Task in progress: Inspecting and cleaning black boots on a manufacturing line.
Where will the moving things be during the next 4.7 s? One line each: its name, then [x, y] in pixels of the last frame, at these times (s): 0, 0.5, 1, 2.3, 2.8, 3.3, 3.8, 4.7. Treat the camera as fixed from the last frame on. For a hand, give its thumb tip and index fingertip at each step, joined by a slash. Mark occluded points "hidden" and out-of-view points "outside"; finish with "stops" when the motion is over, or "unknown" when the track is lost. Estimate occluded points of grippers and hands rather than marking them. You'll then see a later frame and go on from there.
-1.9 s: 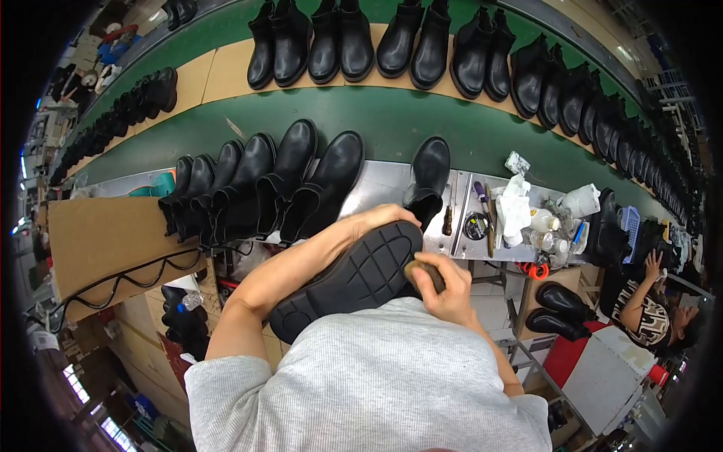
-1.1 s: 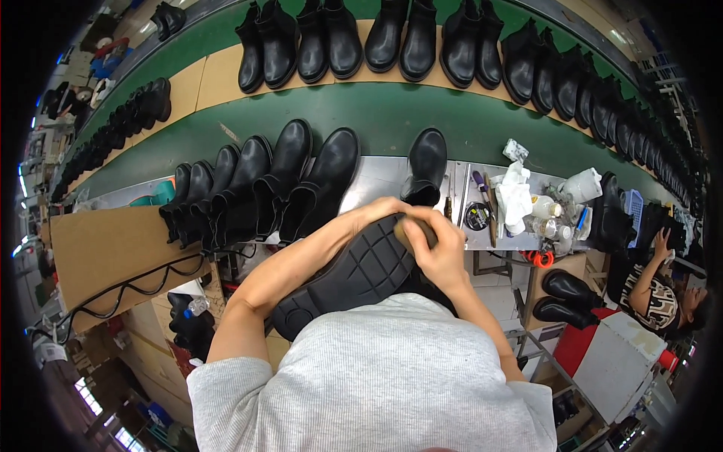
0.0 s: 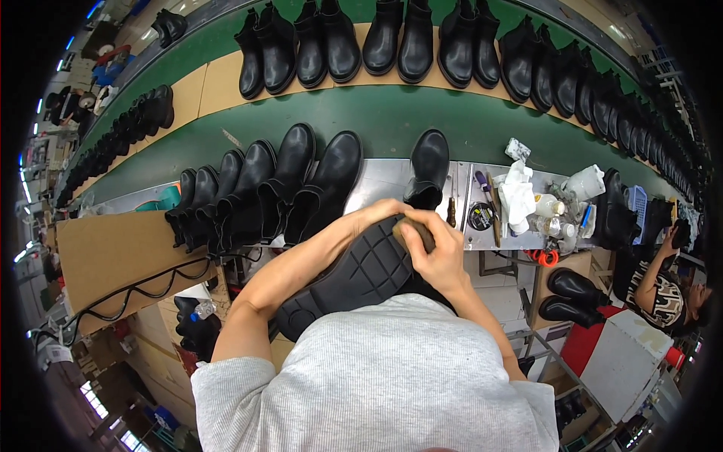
brown rubber cleaning block: [411, 234] [425, 270] [416, 234] [427, 247] [432, 238] [427, 235] [433, 251] [442, 183]
left hand: [416, 216]/[418, 226] [415, 223]/[419, 234] [421, 217]/[424, 228] [412, 217]/[417, 230] [418, 215]/[422, 234] [417, 219]/[420, 230] [418, 220]/[420, 231] [420, 218]/[424, 243]
right hand: [405, 229]/[411, 217] [417, 262]/[423, 249] [409, 229]/[414, 216] [421, 240]/[428, 229] [428, 231]/[431, 218] [419, 228]/[426, 215] [428, 243]/[433, 233] [443, 180]/[449, 167]

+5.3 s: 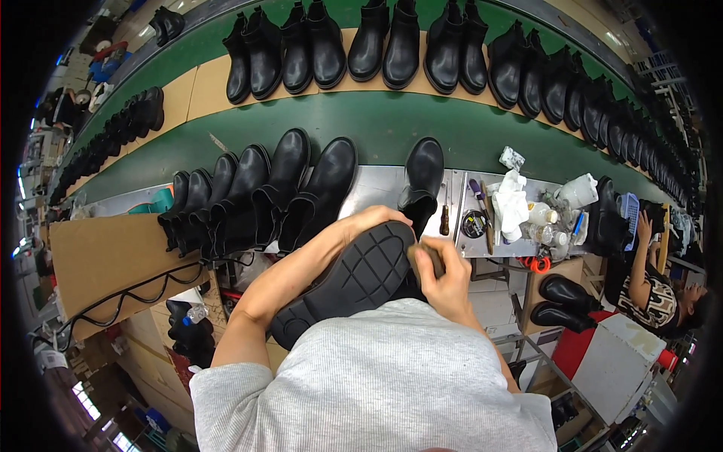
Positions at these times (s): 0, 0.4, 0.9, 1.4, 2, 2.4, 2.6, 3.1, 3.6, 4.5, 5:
black ankle boot: [347, 282] [345, 287] [349, 283] [346, 281] [354, 180] [390, 207] [395, 208] [408, 215] [406, 218] [416, 218] [430, 220]
brown rubber cleaning block: [425, 260] [428, 268] [431, 216] [421, 245] [434, 169] [407, 127] [440, 182] [439, 130] [431, 129] [471, 181] [489, 199]
left hand: [409, 222]/[414, 234] [411, 226]/[412, 235] [419, 225]/[424, 249] [404, 216]/[411, 233] [345, 68]/[372, 88] [365, 108]/[398, 124] [378, 112]/[410, 131] [399, 115]/[427, 135] [391, 118]/[420, 134] [417, 122]/[442, 141] [442, 132]/[462, 158]
right hand: [419, 252]/[425, 240] [425, 252]/[430, 243] [428, 208]/[433, 199] [415, 247]/[417, 234] [437, 157]/[445, 137] [397, 123]/[409, 108] [432, 173]/[441, 154] [425, 121]/[434, 105] [417, 124]/[426, 103] [456, 176]/[468, 160] [476, 187]/[488, 175]

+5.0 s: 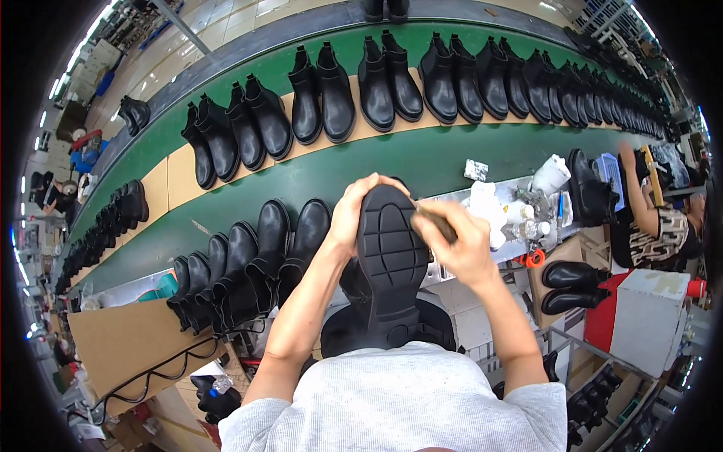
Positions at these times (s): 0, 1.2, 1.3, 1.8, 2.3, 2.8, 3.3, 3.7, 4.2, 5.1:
brown rubber cleaning block: [434, 226] [428, 219] [408, 189] [417, 188] [414, 236] [418, 218] [408, 186] [410, 187] [413, 216] [440, 210]
left hand: [379, 179]/[405, 195] [380, 177]/[407, 195] [373, 173]/[402, 186] [368, 176]/[397, 188] [370, 179]/[399, 189] [369, 176]/[398, 190] [365, 177]/[393, 187] [363, 174]/[393, 183] [367, 177]/[395, 188] [368, 172]/[398, 186]
right hand: [420, 219]/[426, 205] [420, 216]/[424, 196] [394, 183]/[399, 165] [399, 190]/[406, 173] [404, 231]/[412, 213] [401, 211]/[409, 194] [392, 180]/[397, 165] [394, 181]/[400, 163] [398, 210]/[405, 194] [421, 207]/[429, 189]

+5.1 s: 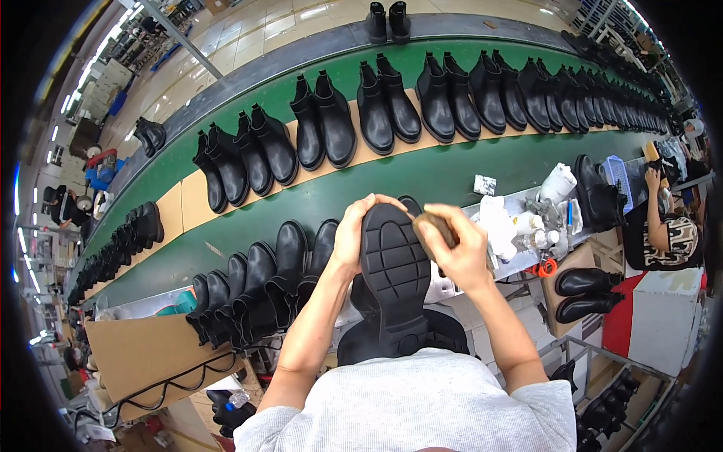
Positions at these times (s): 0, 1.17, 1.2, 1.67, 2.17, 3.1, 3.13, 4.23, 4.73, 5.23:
black ankle boot: [395, 277] [373, 281] [373, 281] [379, 284] [377, 286] [391, 285] [391, 285] [398, 281] [405, 279] [361, 331]
brown rubber cleaning block: [435, 231] [447, 256] [447, 256] [447, 256] [447, 256] hidden hidden hidden hidden hidden
crumpled white cloth: [498, 234] [498, 234] [498, 234] [493, 228] [458, 250] [442, 260] stops
folded white cloth: [491, 207] [491, 207] [491, 207] [491, 207] [491, 207] [513, 261] [518, 268] [538, 256] [468, 278] [411, 254]
left hand: [372, 194]/[402, 206] [374, 224]/[362, 210] [373, 219]/[360, 209] [361, 187]/[370, 212] [353, 193]/[362, 215] [375, 191]/[382, 214] [376, 190]/[383, 214] [356, 184]/[397, 209] [359, 183]/[403, 210] [292, 272]/[324, 275]
right hand: [423, 226]/[430, 209] [472, 240]/[487, 228] [476, 240]/[491, 229] [494, 232]/[493, 230] [463, 248]/[466, 240] [533, 252]/[531, 249] [539, 256]/[537, 251] [543, 237]/[556, 239] [466, 257]/[477, 256] [396, 252]/[393, 249]

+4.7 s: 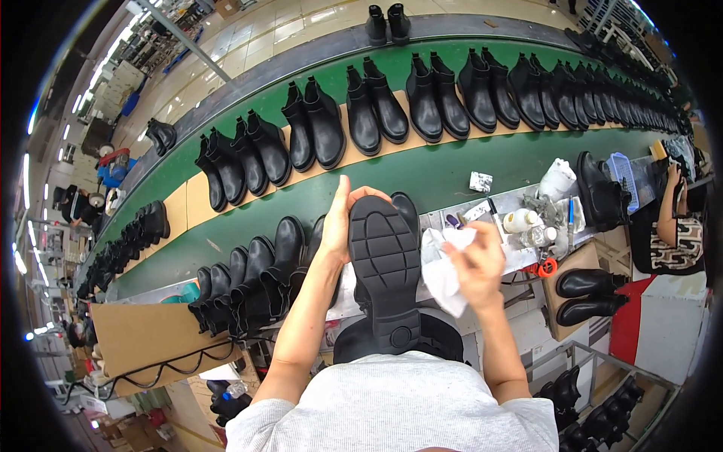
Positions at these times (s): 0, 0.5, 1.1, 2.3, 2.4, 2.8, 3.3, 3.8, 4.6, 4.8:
black ankle boot: [385, 269] [341, 319] [292, 433] outside outside [274, 440] [293, 419] [293, 415] [258, 430] [260, 431]
folded white cloth: [450, 271] [330, 304] [249, 415] [228, 412] [231, 438] outside [253, 440] [243, 431] [225, 436] [210, 431]
left hand: [342, 175]/[385, 202] [278, 259]/[308, 262] [251, 432]/[255, 423] outside/[257, 448] outside/[254, 448] [234, 427]/[240, 421] [237, 391]/[257, 387] [235, 384]/[253, 379] [219, 408]/[228, 403] [217, 406]/[227, 399]
right hand: [448, 249]/[460, 249] [376, 242]/[374, 239] [249, 383]/[245, 379] [229, 389]/[223, 385] [237, 408]/[233, 407] [260, 418]/[253, 427] [304, 403]/[289, 406] [291, 399]/[276, 399] [258, 421]/[246, 417] [243, 416]/[233, 413]

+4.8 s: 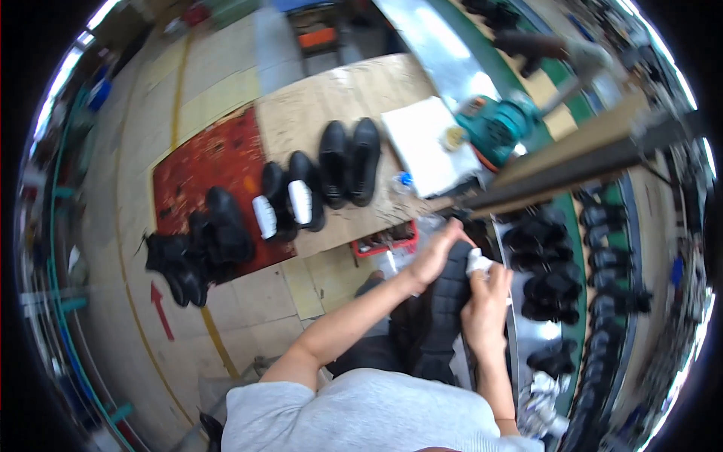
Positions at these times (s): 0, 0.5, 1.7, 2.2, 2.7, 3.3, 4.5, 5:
black ankle boot: [441, 313] [474, 322] [523, 395] [524, 390] [529, 388] [555, 395] [569, 388] [566, 387]
folded white cloth: [480, 264] [495, 317] [531, 385] [522, 396] [548, 405] [553, 399] stops
left hand: [454, 222]/[472, 245] [501, 235]/[510, 271] [570, 345]/[558, 366] [572, 337]/[561, 361] [579, 340]/[567, 363] [597, 363]/[582, 381] [606, 362]/[588, 377] [602, 365]/[585, 380]
right hand: [479, 298]/[475, 275] [488, 339]/[497, 320] [527, 401]/[534, 396] [517, 411]/[524, 401] [544, 409]/[554, 406] [570, 396]/[574, 390] [578, 395]/[581, 393] [577, 396]/[582, 397]

